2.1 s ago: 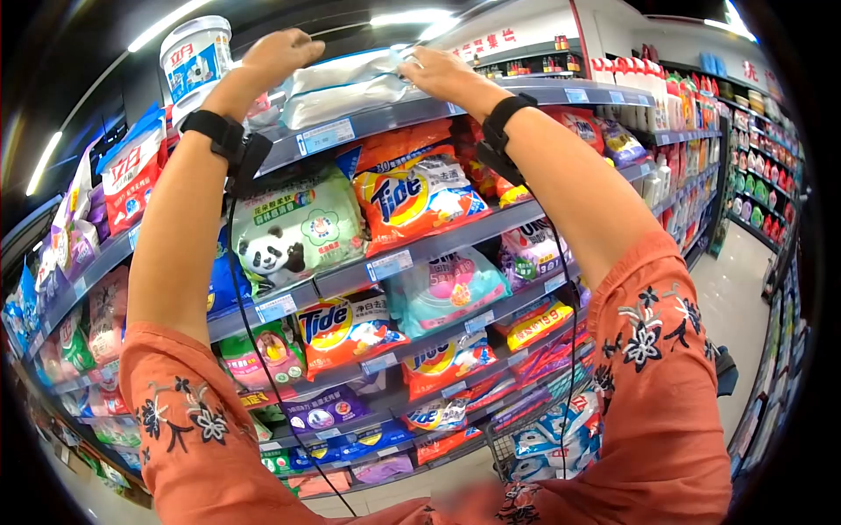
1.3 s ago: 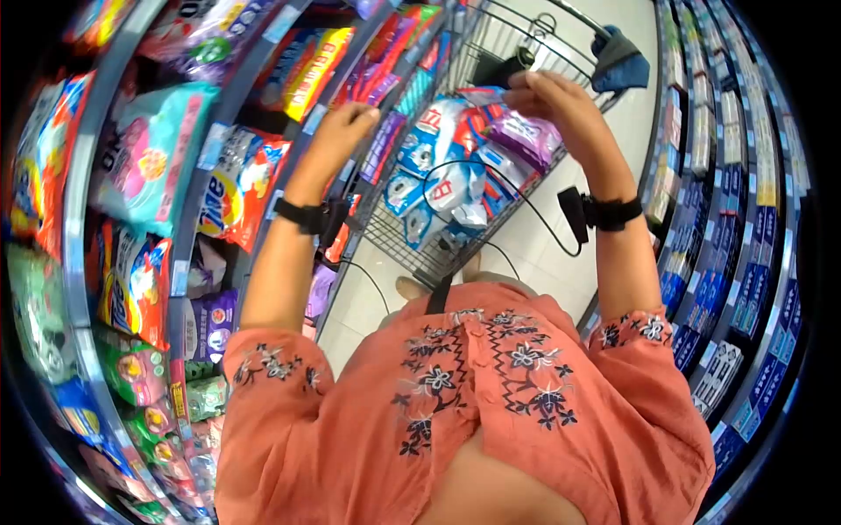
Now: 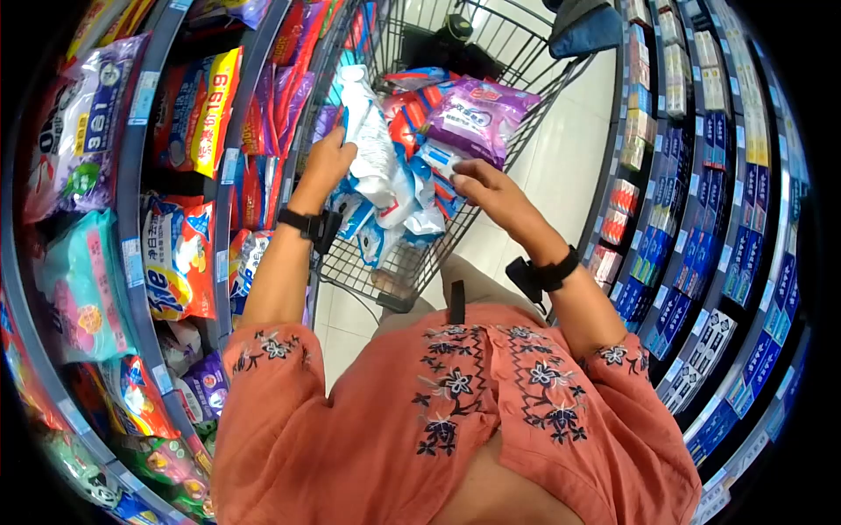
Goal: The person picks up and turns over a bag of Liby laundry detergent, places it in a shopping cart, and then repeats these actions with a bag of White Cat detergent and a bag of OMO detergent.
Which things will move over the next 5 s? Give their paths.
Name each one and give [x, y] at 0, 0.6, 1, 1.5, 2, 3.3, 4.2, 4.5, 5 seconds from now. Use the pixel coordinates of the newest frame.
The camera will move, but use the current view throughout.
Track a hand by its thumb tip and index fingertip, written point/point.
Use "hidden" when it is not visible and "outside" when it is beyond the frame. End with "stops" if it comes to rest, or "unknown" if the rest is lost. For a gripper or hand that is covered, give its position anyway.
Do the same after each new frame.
blue and white Liby detergent bag: [368, 138] [274, 291] [190, 466] hidden hidden hidden hidden hidden hidden
left hand: [349, 144]/[344, 144] [387, 361]/[375, 310] [146, 456]/[148, 368] unknown
right hand: [459, 176]/[455, 170] [383, 179]/[315, 196] [256, 339]/[222, 328] [124, 463]/[113, 441] unknown

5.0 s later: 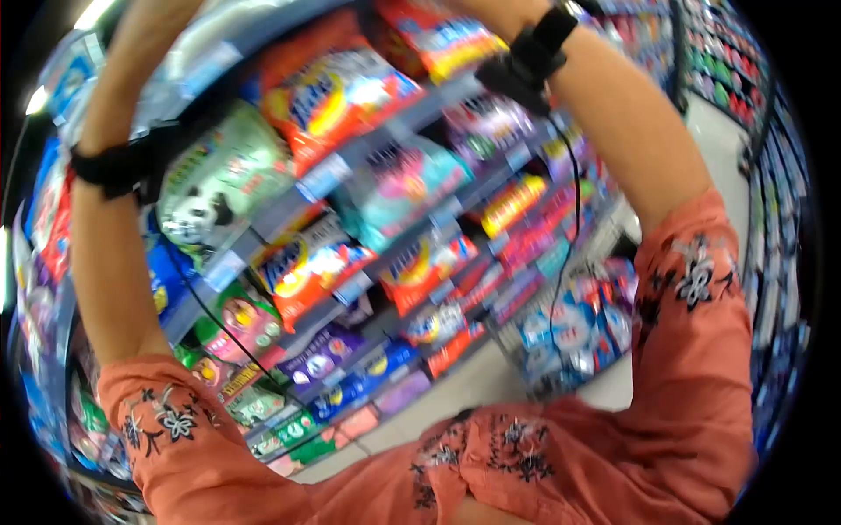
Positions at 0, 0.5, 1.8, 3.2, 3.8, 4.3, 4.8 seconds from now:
blue and white Liby detergent bag: [552, 325] [552, 325] [552, 316] [592, 269] [558, 350] [584, 298] [607, 258]

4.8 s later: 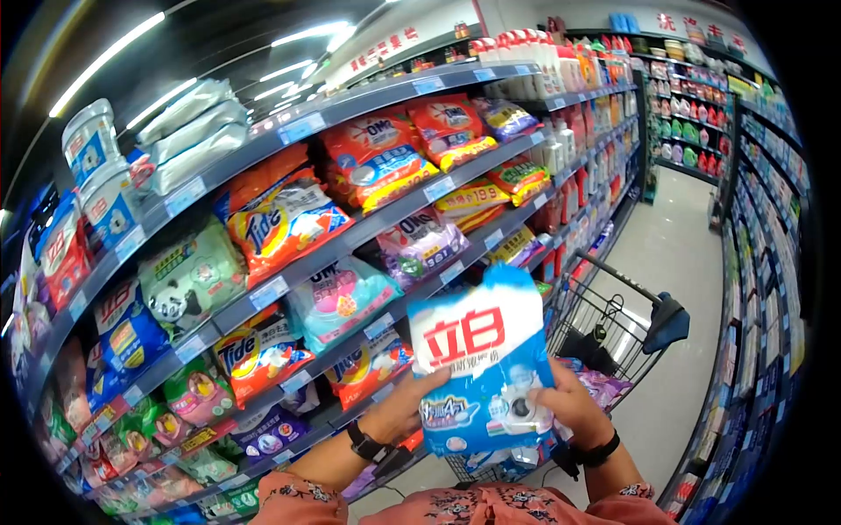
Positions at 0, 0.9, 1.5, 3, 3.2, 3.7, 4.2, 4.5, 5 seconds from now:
blue and white Liby detergent bag: [482, 371] [299, 332] [245, 327] [156, 85] [167, 97] [172, 91] [186, 90] [175, 95] hidden
left hand: [448, 371]/[459, 358] [260, 368]/[259, 333] [202, 351]/[210, 322] [116, 62]/[135, 55] [132, 62]/[133, 67] [153, 113]/[151, 88] [163, 117]/[160, 94] [179, 115]/[172, 87] [398, 379]/[402, 356]
right hand: [531, 395]/[521, 359] [389, 415]/[386, 351] [351, 403]/[367, 317] [178, 77]/[194, 52] [188, 71]/[203, 58] [190, 72]/[208, 61] [213, 89]/[235, 72] [241, 108]/[264, 82] [486, 278]/[487, 284]

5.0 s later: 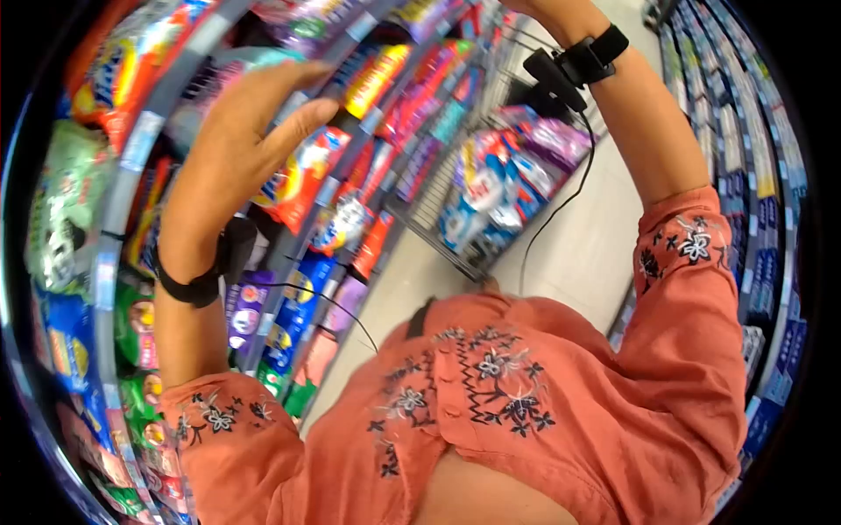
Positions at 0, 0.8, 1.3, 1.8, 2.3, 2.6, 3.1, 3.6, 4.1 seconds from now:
blue and white Liby detergent bag: [478, 197] [478, 202] [462, 212] [425, 183] [426, 165] [435, 164] [439, 192] [446, 174] [437, 140]
left hand: [349, 126]/[340, 96] [383, 263]/[377, 259] [404, 267]/[396, 267] [385, 223]/[381, 221] [381, 207]/[406, 194] [386, 190]/[393, 186] [414, 190]/[396, 189] [390, 185]/[422, 179] [411, 156]/[409, 142]
right hand: outside [499, 180]/[504, 184] [455, 187]/[459, 188] [444, 156]/[439, 166] [503, 77]/[492, 88] [521, 119]/[470, 136] [484, 172]/[462, 178] [512, 198]/[485, 162] [504, 115]/[482, 110]

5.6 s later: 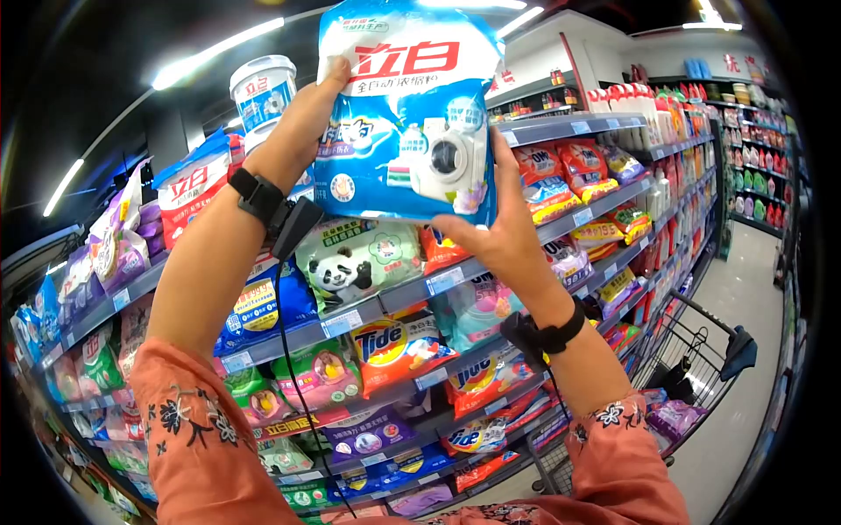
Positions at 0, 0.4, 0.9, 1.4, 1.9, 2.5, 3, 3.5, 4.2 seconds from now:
blue and white Liby detergent bag: [407, 112] [388, 79] [396, 95] [387, 92] [385, 99] [383, 98] [388, 103] [383, 99] [380, 103]
left hand: [341, 59]/[365, 88] [331, 37]/[342, 62] [353, 56]/[351, 79] [364, 83]/[326, 65] [389, 121]/[384, 89] [386, 135]/[382, 91] [384, 133]/[387, 89] [379, 142]/[381, 101] [375, 135]/[376, 108]
right hand: [440, 218]/[492, 129] [445, 115]/[456, 75] [438, 126]/[443, 94] [435, 121]/[438, 98] [432, 121]/[437, 93] [431, 119]/[436, 92] [428, 119]/[433, 90] [425, 128]/[430, 103] [422, 131]/[430, 112]

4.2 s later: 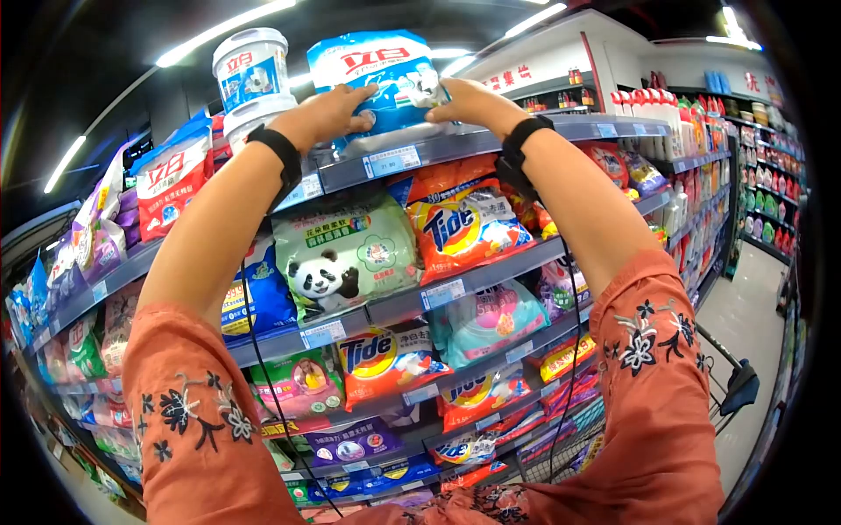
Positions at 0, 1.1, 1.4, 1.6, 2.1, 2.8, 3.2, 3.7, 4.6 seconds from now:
blue and white Liby detergent bag: [378, 83] [368, 85] [362, 80] [370, 99] hidden hidden hidden hidden hidden
blue and white Liby detergent bag: hidden hidden hidden [590, 497] [590, 497] [590, 497] [585, 498] [579, 495] [625, 418]
left hand: [371, 121]/[375, 88] [380, 147]/[373, 118] [392, 146]/[388, 111] [422, 257]/[433, 194] [477, 460]/[482, 445] [586, 469]/[578, 467] [582, 481]/[569, 481] [568, 486]/[557, 488] [626, 419]/[617, 393]
right hand: [428, 119]/[440, 97] [412, 113]/[417, 87] [412, 105]/[419, 78] [458, 133]/[457, 102] [680, 331]/[666, 334] [637, 465]/[635, 468] [609, 485]/[609, 477] [597, 484]/[591, 482] [693, 329]/[687, 332]

